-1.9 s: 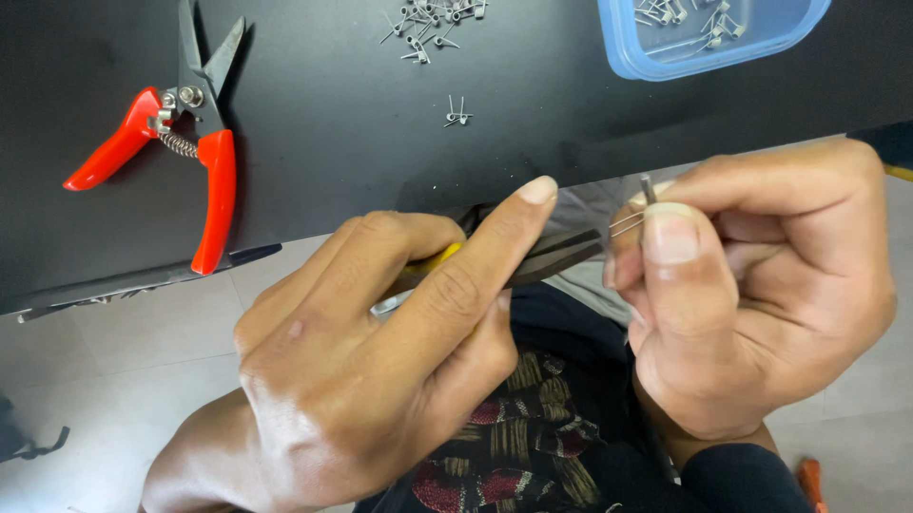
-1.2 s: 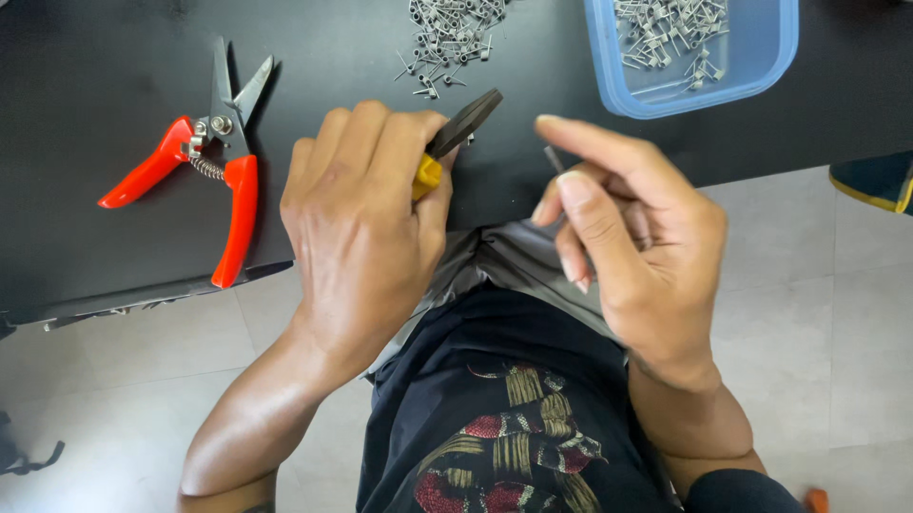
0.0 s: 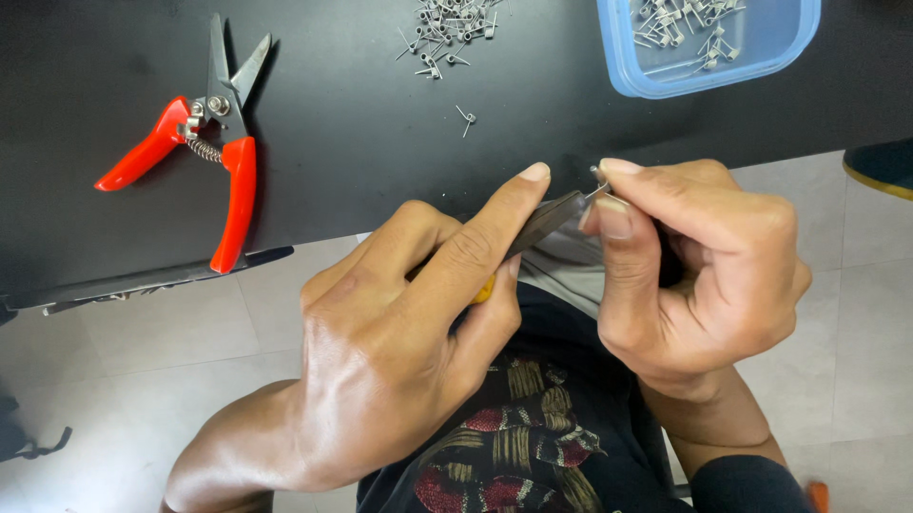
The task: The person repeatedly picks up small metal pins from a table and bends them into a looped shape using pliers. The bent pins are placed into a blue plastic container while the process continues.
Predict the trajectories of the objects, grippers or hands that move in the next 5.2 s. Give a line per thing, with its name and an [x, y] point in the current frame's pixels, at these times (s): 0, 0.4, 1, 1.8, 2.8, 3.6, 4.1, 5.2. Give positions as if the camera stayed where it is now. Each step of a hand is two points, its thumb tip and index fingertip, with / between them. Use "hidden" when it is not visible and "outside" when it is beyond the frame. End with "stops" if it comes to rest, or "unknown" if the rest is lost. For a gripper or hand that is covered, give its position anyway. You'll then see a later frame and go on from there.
yellow-handled pliers: [506, 249] [501, 278] [495, 270] [515, 280] [442, 147] [470, 189] [516, 240] [517, 257]
metal rod tool with black handle: [625, 208] [638, 262] [621, 234] [645, 255] [698, 145] [607, 203] [631, 207] [651, 230]
small coiled metal pin: [601, 190] [626, 238] [612, 211] [641, 226] hidden hidden hidden hidden
small coiled metal pin: [469, 118] [469, 118] [469, 118] [469, 118] hidden [563, 174] [606, 184] [645, 205]
left hand: [493, 244]/[529, 181] [498, 257]/[543, 211] [492, 255]/[535, 210] [497, 258]/[562, 224] [439, 144]/[453, 115] [516, 187]/[513, 152] [511, 234]/[543, 173] [502, 244]/[555, 201]
right hand: [617, 203]/[628, 171] [649, 230]/[639, 233] [643, 223]/[640, 207] [657, 212]/[627, 240] [714, 120]/[754, 30] [579, 180]/[572, 158] [620, 191]/[629, 169] [680, 221]/[675, 208]

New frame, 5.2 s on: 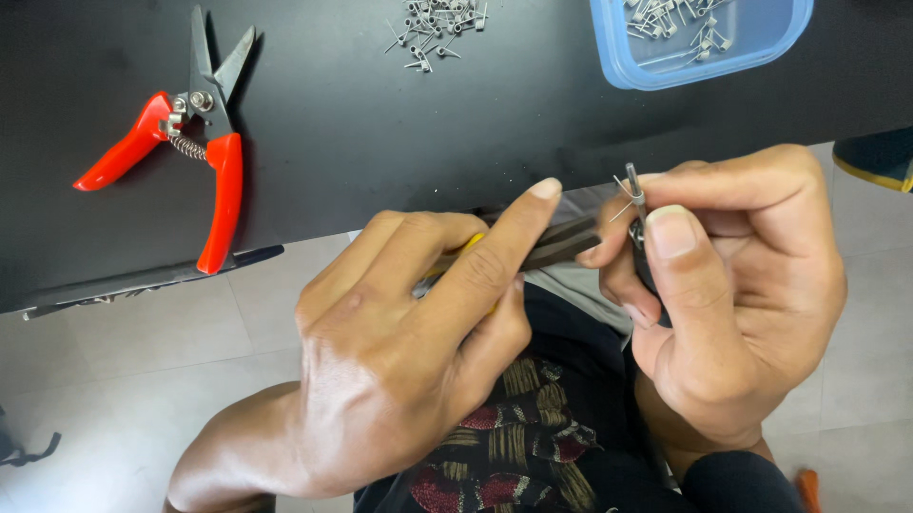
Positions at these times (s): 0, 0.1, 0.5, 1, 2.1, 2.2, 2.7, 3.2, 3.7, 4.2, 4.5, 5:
yellow-handled pliers: [506, 254] [520, 251] [531, 263] [519, 251] [520, 262] [522, 266] [538, 257] [404, 50] [387, 67] [408, 144] [423, 202] [462, 255]
metal rod tool with black handle: [641, 225] [631, 234] [654, 248] [669, 234] [677, 227] [680, 226] [664, 226] [667, 135] [592, 144] [535, 157] [509, 183] [541, 176]
small coiled metal pin: [635, 200] [626, 211] [652, 222] [671, 207] [672, 226] [677, 228] [665, 225] hidden hidden hidden hidden hidden
left hand: [491, 241]/[543, 197] [501, 229]/[560, 190] [511, 232]/[573, 204] [493, 218]/[563, 180] [466, 232]/[560, 193] [471, 237]/[560, 197] [490, 228]/[577, 188] [399, 87]/[419, 2] [380, 106]/[411, 26] [424, 140]/[408, 130] [430, 172]/[453, 151] [470, 199]/[495, 170]
right hand: [670, 215]/[665, 203] [660, 219]/[653, 210] [672, 217]/[648, 231] [682, 192]/[666, 206] [702, 212]/[708, 219] [704, 222]/[713, 222] [682, 226]/[692, 226] [682, 133]/[671, 68] [607, 152]/[578, 103] [548, 163]/[520, 124] [514, 188]/[473, 145] [557, 181]/[523, 149]

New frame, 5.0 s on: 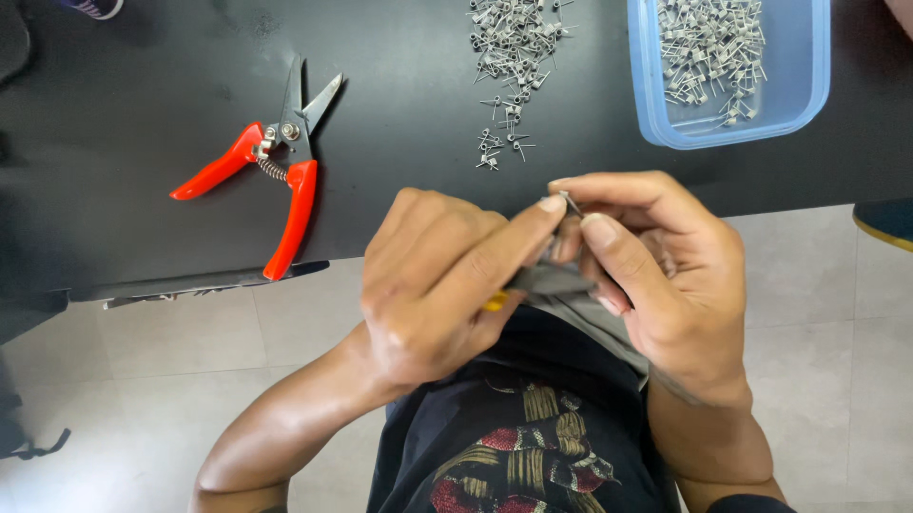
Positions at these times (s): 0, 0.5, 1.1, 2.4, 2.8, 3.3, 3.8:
yellow-handled pliers: [511, 278] [498, 229] [522, 246] [537, 262] [551, 260] [549, 283] [548, 270]
metal rod tool with black handle: [581, 215] [610, 215] [636, 215] [655, 233] [650, 251] [674, 265] [677, 240]
small coiled metal pin: [562, 198] [591, 194] [620, 200] [644, 210] [648, 231] [668, 241] [663, 244]
left hand: [520, 231]/[546, 208] [508, 230]/[533, 170] [523, 249]/[551, 190] [535, 253]/[567, 203] [535, 242]/[593, 203] [537, 259]/[593, 226] [510, 239]/[586, 206]
right hand: [595, 220]/[565, 190] [609, 213]/[613, 198] [632, 201]/[630, 186] [660, 244]/[656, 214] [674, 237]/[675, 229] [684, 227]/[657, 250] [696, 229]/[706, 228]

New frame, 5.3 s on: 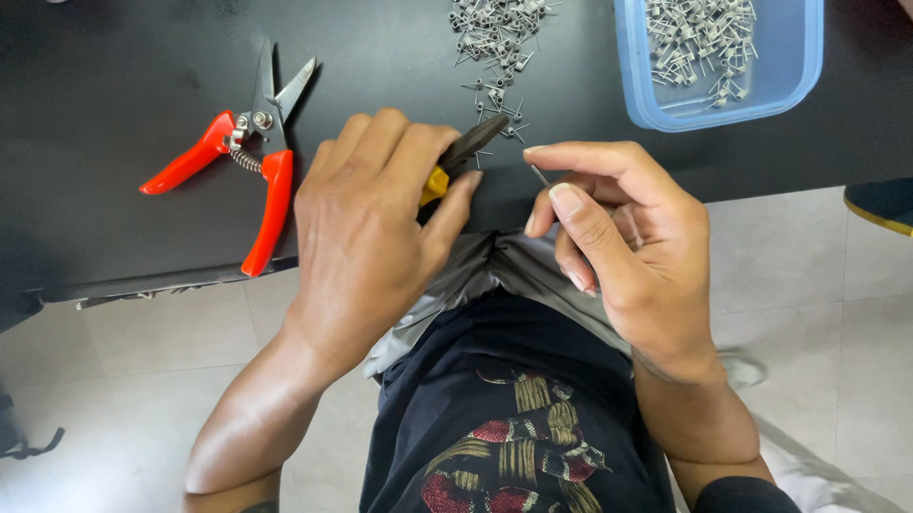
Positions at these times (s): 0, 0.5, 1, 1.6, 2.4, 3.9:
yellow-handled pliers: [448, 162] [446, 220] [491, 244] [500, 286] [525, 266] [450, 176]
metal rod tool with black handle: [549, 187] [543, 231] [591, 211] [623, 262] [631, 253] [733, 154]
small coiled metal pin: hidden [526, 222] [569, 195] [615, 238] [627, 235] hidden
left hand: [474, 174]/[449, 145] [512, 228]/[507, 224] [494, 245]/[520, 184] [514, 275]/[545, 228] [511, 248]/[565, 209] [457, 173]/[462, 150]
right hand: [561, 189]/[535, 157] [547, 235]/[537, 227] [576, 200]/[599, 190] [637, 239]/[630, 233] [656, 243]/[650, 233] [749, 143]/[791, 60]

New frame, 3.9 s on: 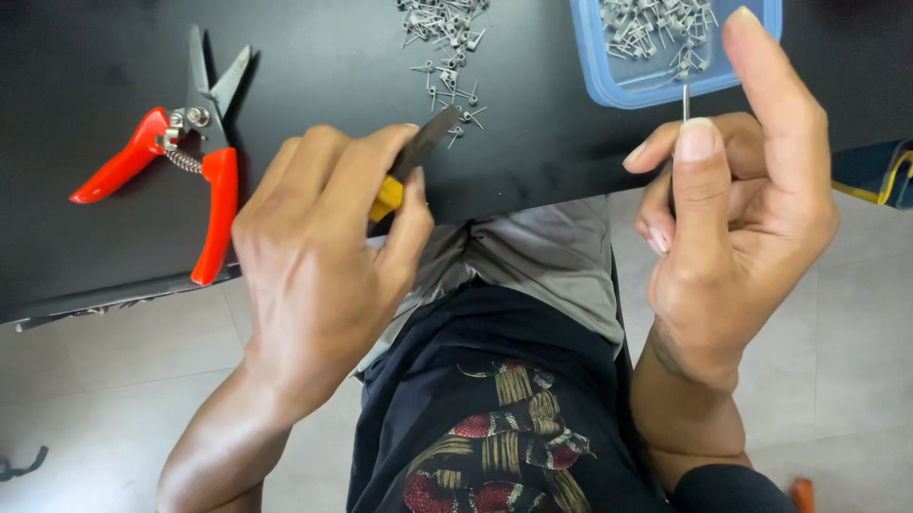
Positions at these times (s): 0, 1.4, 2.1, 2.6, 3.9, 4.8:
yellow-handled pliers: [401, 171] [486, 243] [515, 284] [493, 264] [493, 258] [447, 114]
metal rod tool with black handle: [686, 135] [601, 203] [627, 229] [612, 243] [620, 207] [636, 149]
small coiled metal pin: [456, 131] [578, 185] [624, 224] [606, 215] [608, 210] hidden
left hand: [409, 167]/[411, 143] [487, 237]/[512, 172] [484, 269]/[530, 211] [495, 250]/[524, 192] [464, 229]/[523, 187] [459, 118]/[441, 100]
right hand: [700, 123]/[740, 33] [580, 194]/[617, 178] [630, 229]/[634, 202] [627, 223]/[619, 211] [626, 200]/[628, 200] [644, 150]/[641, 82]

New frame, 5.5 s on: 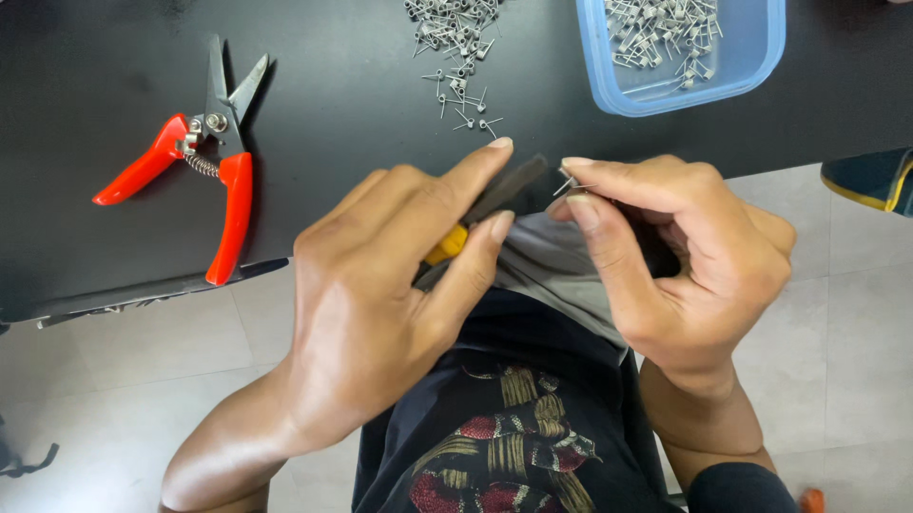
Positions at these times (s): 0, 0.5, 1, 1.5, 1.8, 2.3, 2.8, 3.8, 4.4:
yellow-handled pliers: [468, 221] [492, 245] [520, 263] [501, 271] [490, 262] [515, 257] [510, 273] [470, 138] [456, 187]
metal rod tool with black handle: [599, 204] [630, 193] [623, 212] [621, 253] [605, 225] [617, 235] [634, 256] [686, 144] [554, 216]
small coiled metal pin: [569, 182] [613, 179] [615, 203] [608, 229] [596, 199] [613, 217] [628, 230] hidden hidden
left hand: [503, 219]/[499, 151] [488, 232]/[524, 175] [509, 257]/[545, 199] [500, 250]/[544, 207] [484, 251]/[515, 194] [498, 239]/[552, 194] [486, 247]/[549, 212] [475, 141]/[473, 121] [528, 193]/[522, 196]
right hand: [579, 186]/[583, 169] [627, 188]/[646, 171] [627, 218]/[624, 188] [630, 222]/[617, 236] [620, 224]/[598, 198] [639, 226]/[637, 225] [643, 216]/[622, 242] [698, 138]/[749, 42] [567, 215]/[561, 198]

